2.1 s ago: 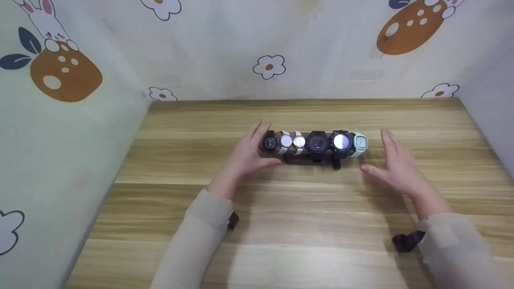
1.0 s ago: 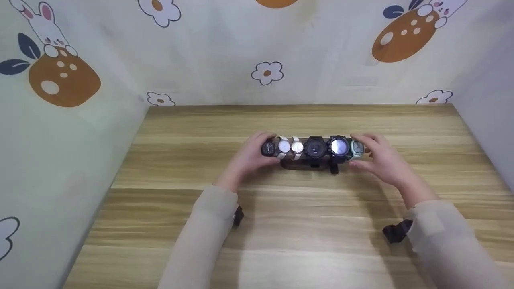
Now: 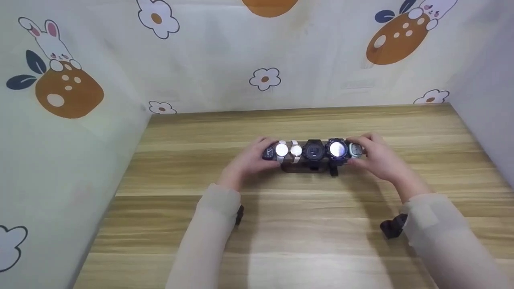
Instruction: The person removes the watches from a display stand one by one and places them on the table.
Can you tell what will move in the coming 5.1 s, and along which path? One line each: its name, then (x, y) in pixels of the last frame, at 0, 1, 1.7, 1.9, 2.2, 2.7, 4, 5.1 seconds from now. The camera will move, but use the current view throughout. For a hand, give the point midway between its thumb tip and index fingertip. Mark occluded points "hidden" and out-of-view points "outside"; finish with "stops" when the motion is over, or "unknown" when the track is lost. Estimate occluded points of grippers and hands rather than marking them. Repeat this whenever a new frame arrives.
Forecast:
mint green digital watch: (356, 150) (369, 155) (358, 172) (355, 175) (355, 178) (349, 183) (340, 194) (339, 194)
right hand: (346, 153) (359, 157) (358, 172) (356, 175) (358, 178) (354, 185) (346, 195) (354, 184)

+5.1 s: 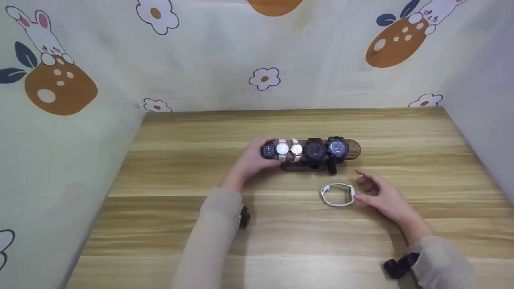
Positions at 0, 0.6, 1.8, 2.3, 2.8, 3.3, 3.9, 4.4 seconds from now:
black sports watch with long strap: (337, 149) (337, 149) (337, 149) (337, 149) (337, 150) (342, 149) (350, 150) (353, 150)
right hand: (352, 185) (358, 157) (334, 149) (330, 149) (329, 150) (335, 149) (342, 150) (345, 150)

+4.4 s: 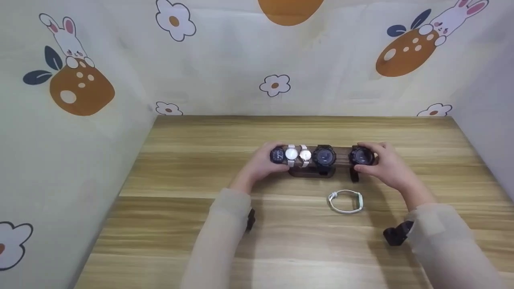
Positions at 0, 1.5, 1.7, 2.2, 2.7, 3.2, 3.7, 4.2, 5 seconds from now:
black sports watch with long strap: (361, 157) (370, 157) (373, 159) (372, 166) (365, 173) (358, 169) (342, 174) (325, 183) (308, 193)
right hand: (354, 157) (364, 158) (367, 160) (368, 166) (361, 172) (356, 170) (341, 175) (324, 183) (307, 193)

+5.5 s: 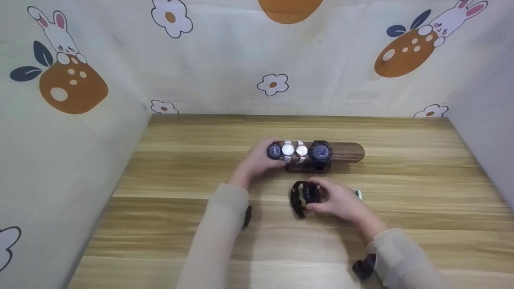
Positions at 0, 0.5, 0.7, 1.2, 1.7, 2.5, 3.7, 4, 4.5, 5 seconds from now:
right hand: (304, 195) (305, 199) (307, 198) (308, 197) (310, 195) (319, 177) (317, 154) stops

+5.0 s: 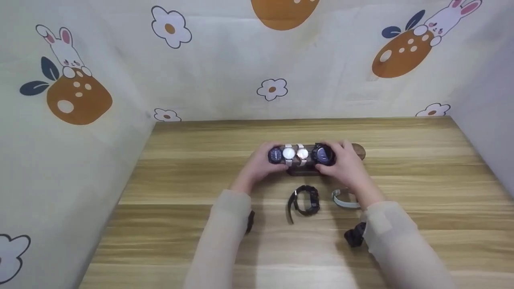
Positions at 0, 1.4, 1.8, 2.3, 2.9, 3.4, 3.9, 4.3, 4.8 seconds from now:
chunky black round watch: (324, 155) (341, 155) (344, 156) (347, 155) (347, 156) (348, 155) (355, 156) (360, 156) (361, 156)
right hand: (316, 156) (334, 158) (339, 158) (342, 158) (343, 157) (342, 158) (349, 158) (356, 158) (357, 158)

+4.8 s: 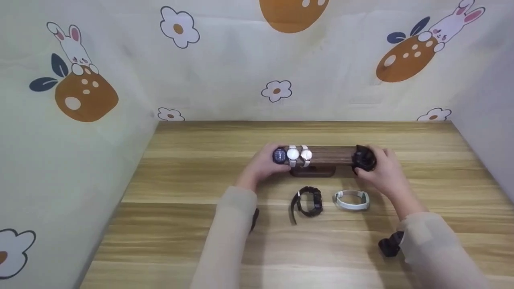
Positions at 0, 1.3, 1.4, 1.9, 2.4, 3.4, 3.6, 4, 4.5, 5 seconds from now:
chunky black round watch: (364, 159) (381, 154) (378, 155) (359, 158) (331, 168) (294, 186) (290, 190) (286, 195) (283, 201) (278, 201)
right hand: (360, 160) (378, 156) (376, 156) (357, 160) (330, 170) (295, 187) (291, 190) (286, 194) (282, 201) (279, 199)

